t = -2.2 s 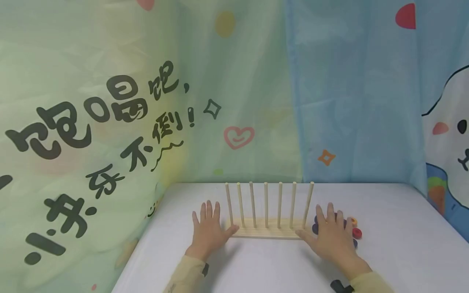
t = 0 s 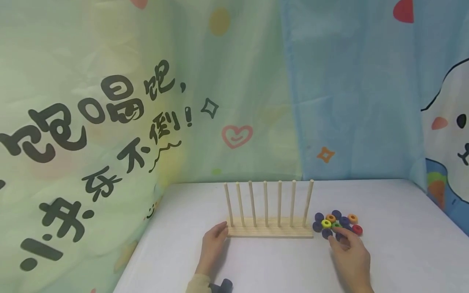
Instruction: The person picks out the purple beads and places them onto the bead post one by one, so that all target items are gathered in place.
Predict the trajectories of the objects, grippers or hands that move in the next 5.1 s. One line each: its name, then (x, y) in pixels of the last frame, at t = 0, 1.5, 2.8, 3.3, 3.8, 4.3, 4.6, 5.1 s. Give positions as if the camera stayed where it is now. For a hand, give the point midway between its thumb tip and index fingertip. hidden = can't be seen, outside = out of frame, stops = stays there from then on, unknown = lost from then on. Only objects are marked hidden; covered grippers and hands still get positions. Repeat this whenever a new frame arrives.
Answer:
purple bead: hidden (352, 239) (350, 241) (351, 238) (350, 237) (336, 236) (328, 237) (311, 238)
right hand: (336, 231) (355, 232) (353, 237) (354, 235) (354, 232) (339, 232) (331, 233) (314, 233)

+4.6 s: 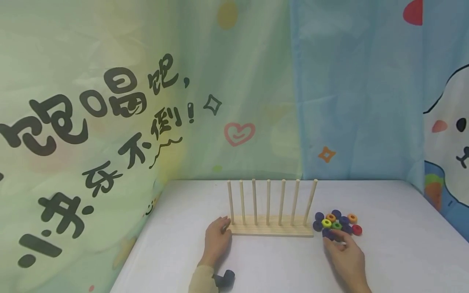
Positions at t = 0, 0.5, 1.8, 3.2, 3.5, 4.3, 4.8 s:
purple bead: (330, 236) (313, 237) (283, 216) (246, 189) (241, 185) (232, 180) (230, 179)
right hand: (332, 232) (315, 233) (285, 214) (250, 188) (245, 184) (237, 179) (235, 177)

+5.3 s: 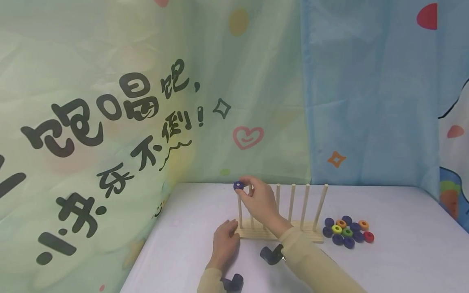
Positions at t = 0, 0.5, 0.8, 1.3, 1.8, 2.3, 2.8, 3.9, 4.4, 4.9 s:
purple bead: (239, 186) (241, 226) stops
right hand: (244, 184) (246, 185) (251, 184) (282, 207) (317, 229) (342, 232) (348, 236) (353, 239) stops

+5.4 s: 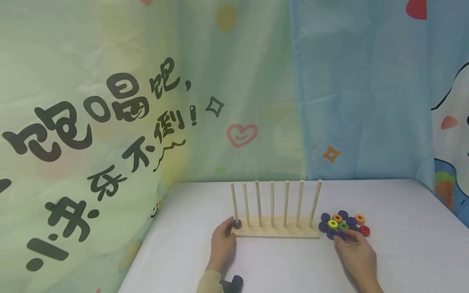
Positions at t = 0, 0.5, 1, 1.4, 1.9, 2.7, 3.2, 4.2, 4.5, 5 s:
purple bead: (339, 235) (326, 236) (313, 239) (304, 241) (300, 242) (286, 241) (273, 232) (258, 215) (253, 210) (245, 203)
right hand: (344, 232) (328, 233) (315, 235) (307, 237) (301, 238) (287, 238) (275, 229) (260, 212) (255, 208) (248, 200)

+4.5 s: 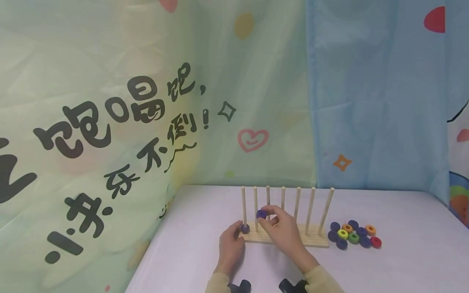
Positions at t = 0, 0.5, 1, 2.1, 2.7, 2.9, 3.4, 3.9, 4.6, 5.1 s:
purple bead: (262, 215) (254, 208) (252, 197) (245, 185) (244, 184) (243, 185) (243, 190) (245, 225) stops
right hand: (265, 213) (258, 205) (256, 195) (250, 183) (247, 183) (247, 183) (247, 188) (249, 188) (253, 192) (261, 205)

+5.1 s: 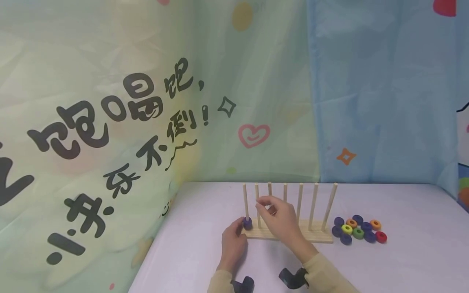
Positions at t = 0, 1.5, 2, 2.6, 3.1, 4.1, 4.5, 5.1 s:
right hand: (262, 202) (292, 231) (309, 230) (329, 229) (347, 232) (348, 235) (346, 236) (345, 233)

